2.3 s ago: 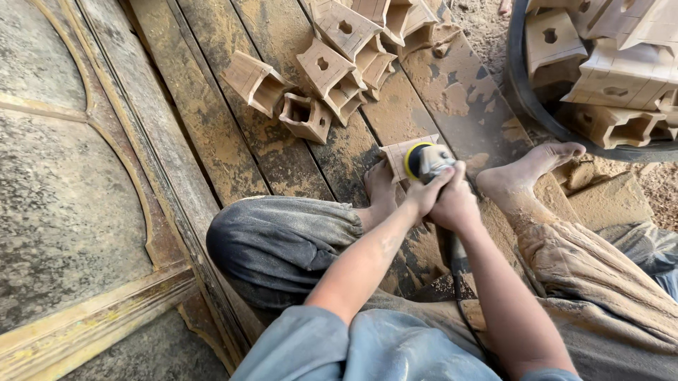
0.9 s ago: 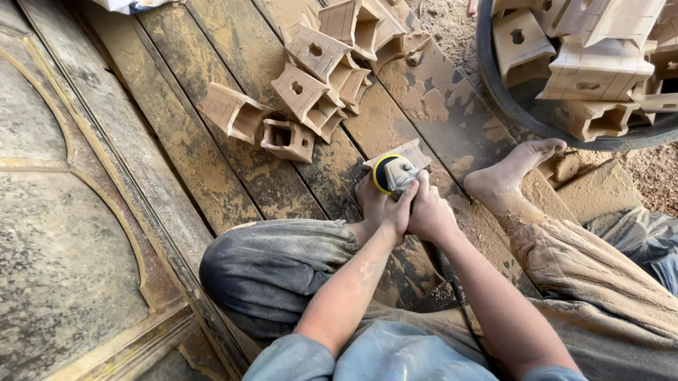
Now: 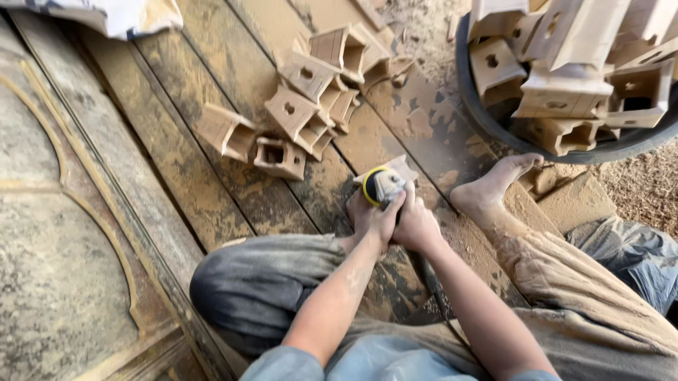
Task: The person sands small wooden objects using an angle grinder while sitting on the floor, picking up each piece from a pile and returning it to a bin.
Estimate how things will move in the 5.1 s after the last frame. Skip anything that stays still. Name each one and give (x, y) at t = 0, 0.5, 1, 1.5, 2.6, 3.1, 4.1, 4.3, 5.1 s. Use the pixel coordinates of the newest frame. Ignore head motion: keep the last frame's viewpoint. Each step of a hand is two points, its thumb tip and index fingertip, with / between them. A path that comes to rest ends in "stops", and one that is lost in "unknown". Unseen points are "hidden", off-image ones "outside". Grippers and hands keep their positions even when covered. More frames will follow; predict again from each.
angle grinder with yellow sanding pad: (404, 217) (467, 210) (453, 208) (397, 205) (401, 212) (411, 219) (428, 219) (425, 222) (418, 209)
left hand: (416, 179)/(393, 188) (386, 201)/(381, 164) (382, 187)/(380, 170) (403, 163)/(391, 188) (416, 169)/(396, 192) (426, 186)/(400, 195) (450, 188)/(428, 199) (447, 189)/(425, 201) (434, 172)/(412, 193)
right hand: (393, 216)/(411, 181) (455, 210)/(489, 183) (440, 207)/(467, 176) (381, 200)/(397, 173) (393, 191)/(407, 175) (406, 199)/(419, 189) (419, 200)/(433, 192) (421, 204)/(435, 193) (412, 192)/(425, 177)

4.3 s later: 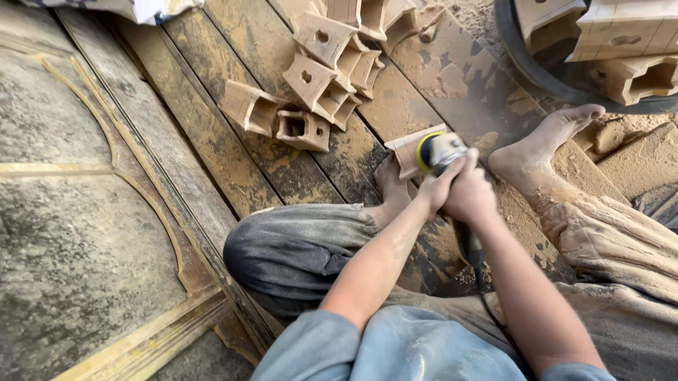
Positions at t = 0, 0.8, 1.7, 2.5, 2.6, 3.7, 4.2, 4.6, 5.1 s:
angle grinder with yellow sanding pad: (456, 189) (448, 176) (493, 180) (429, 179) (430, 177) (438, 186) (445, 194) (435, 201) (437, 201)
left hand: (479, 152)/(457, 167) (465, 134)/(443, 159) (413, 174)/(413, 138) (440, 137)/(429, 154) (438, 133)/(431, 152) (466, 147)/(447, 169) (453, 163)/(411, 161) (457, 162)/(441, 179) (447, 151)/(426, 164)
right hand: (452, 170)/(468, 157) (441, 158)/(457, 140) (479, 177)/(518, 147) (413, 175)/(431, 140) (415, 176)/(434, 139) (430, 169)/(447, 150) (436, 175)/(453, 159) (430, 185)/(446, 164) (430, 186)/(447, 163)

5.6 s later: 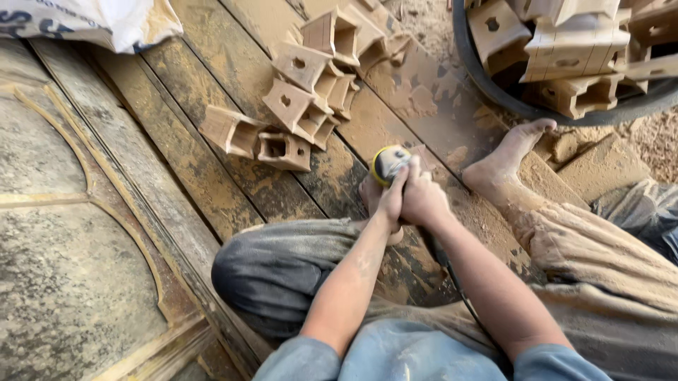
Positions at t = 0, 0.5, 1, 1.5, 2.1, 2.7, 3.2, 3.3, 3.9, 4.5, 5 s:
angle grinder with yellow sanding pad: (412, 197) (409, 190) (433, 205) (473, 196) (462, 190) (412, 182) (407, 185) (419, 181) (430, 193) (433, 200) (428, 201)
left hand: (419, 164)/(386, 171) (415, 144)/(400, 170) (446, 168)/(434, 186) (411, 192)/(394, 163) (393, 167)/(387, 156) (417, 145)/(403, 171) (414, 144)/(402, 167) (429, 146)/(412, 169) (440, 160)/(424, 181) (447, 168)/(429, 184) (439, 170)/(413, 180)
right hand: (406, 181)/(419, 159) (402, 180)/(415, 153) (425, 199)/(441, 171) (462, 195)/(491, 165) (450, 191)/(477, 158) (400, 172)/(419, 146) (397, 169)/(414, 156) (408, 157)/(425, 151) (420, 178)/(436, 165) (426, 182)/(441, 170) (422, 186)/(440, 168)

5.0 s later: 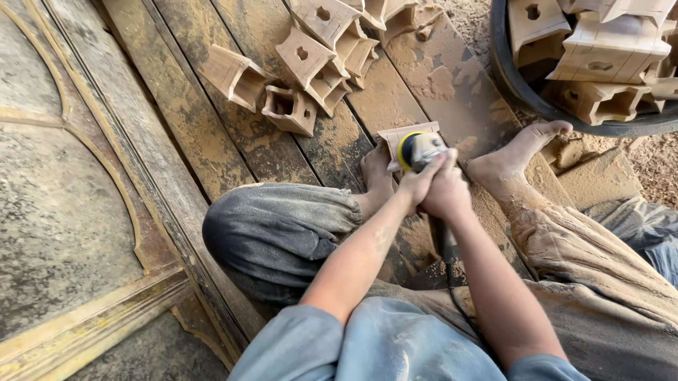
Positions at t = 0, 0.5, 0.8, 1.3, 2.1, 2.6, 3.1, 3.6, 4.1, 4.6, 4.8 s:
angle grinder with yellow sanding pad: (434, 185) (458, 180) (427, 183) (428, 175) (437, 173) (470, 188) (488, 179) (454, 177) (417, 171) (418, 168) (442, 174)
left hand: (458, 153)/(423, 161) (489, 148)/(454, 165) (445, 145)/(405, 147) (446, 135)/(420, 151) (461, 138)/(435, 160) (426, 151)/(410, 148) (406, 149)/(409, 131) (390, 160)/(383, 134) (431, 124)/(410, 151) (436, 132)/(406, 148) (467, 137)/(435, 158)
right hand: (429, 169)/(450, 154) (451, 158)/(472, 148) (417, 176)/(443, 150) (415, 172)/(443, 142) (425, 163)/(450, 143) (452, 184)/(490, 156) (474, 175)/(518, 150) (438, 176)/(472, 146) (401, 165)/(423, 138) (411, 155)/(427, 142) (436, 156)/(452, 149)

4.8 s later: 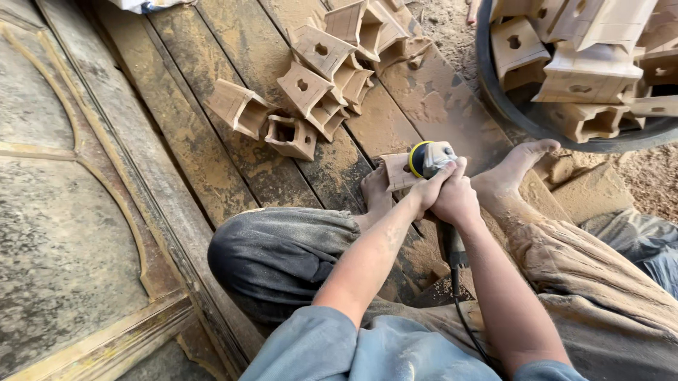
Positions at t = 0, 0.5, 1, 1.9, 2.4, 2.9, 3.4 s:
angle grinder with yellow sanding pad: (445, 193) (451, 199) (454, 206) (520, 191) (595, 211) (641, 231) (647, 211)
hollow wooden block with keyhole: (407, 169) (407, 169) (407, 169) (416, 162) (440, 143) outside hidden
left hand: (468, 158)/(438, 177) (482, 169)/(451, 184) (487, 177)/(453, 189) (407, 184)/(405, 142) (424, 132)/(441, 144) outside outside
right hand: (439, 176)/(454, 169) (443, 182)/(463, 170) (443, 186)/(461, 175) (503, 189)/(560, 167) (586, 202)/(648, 194) (639, 215)/outside (630, 203)/outside

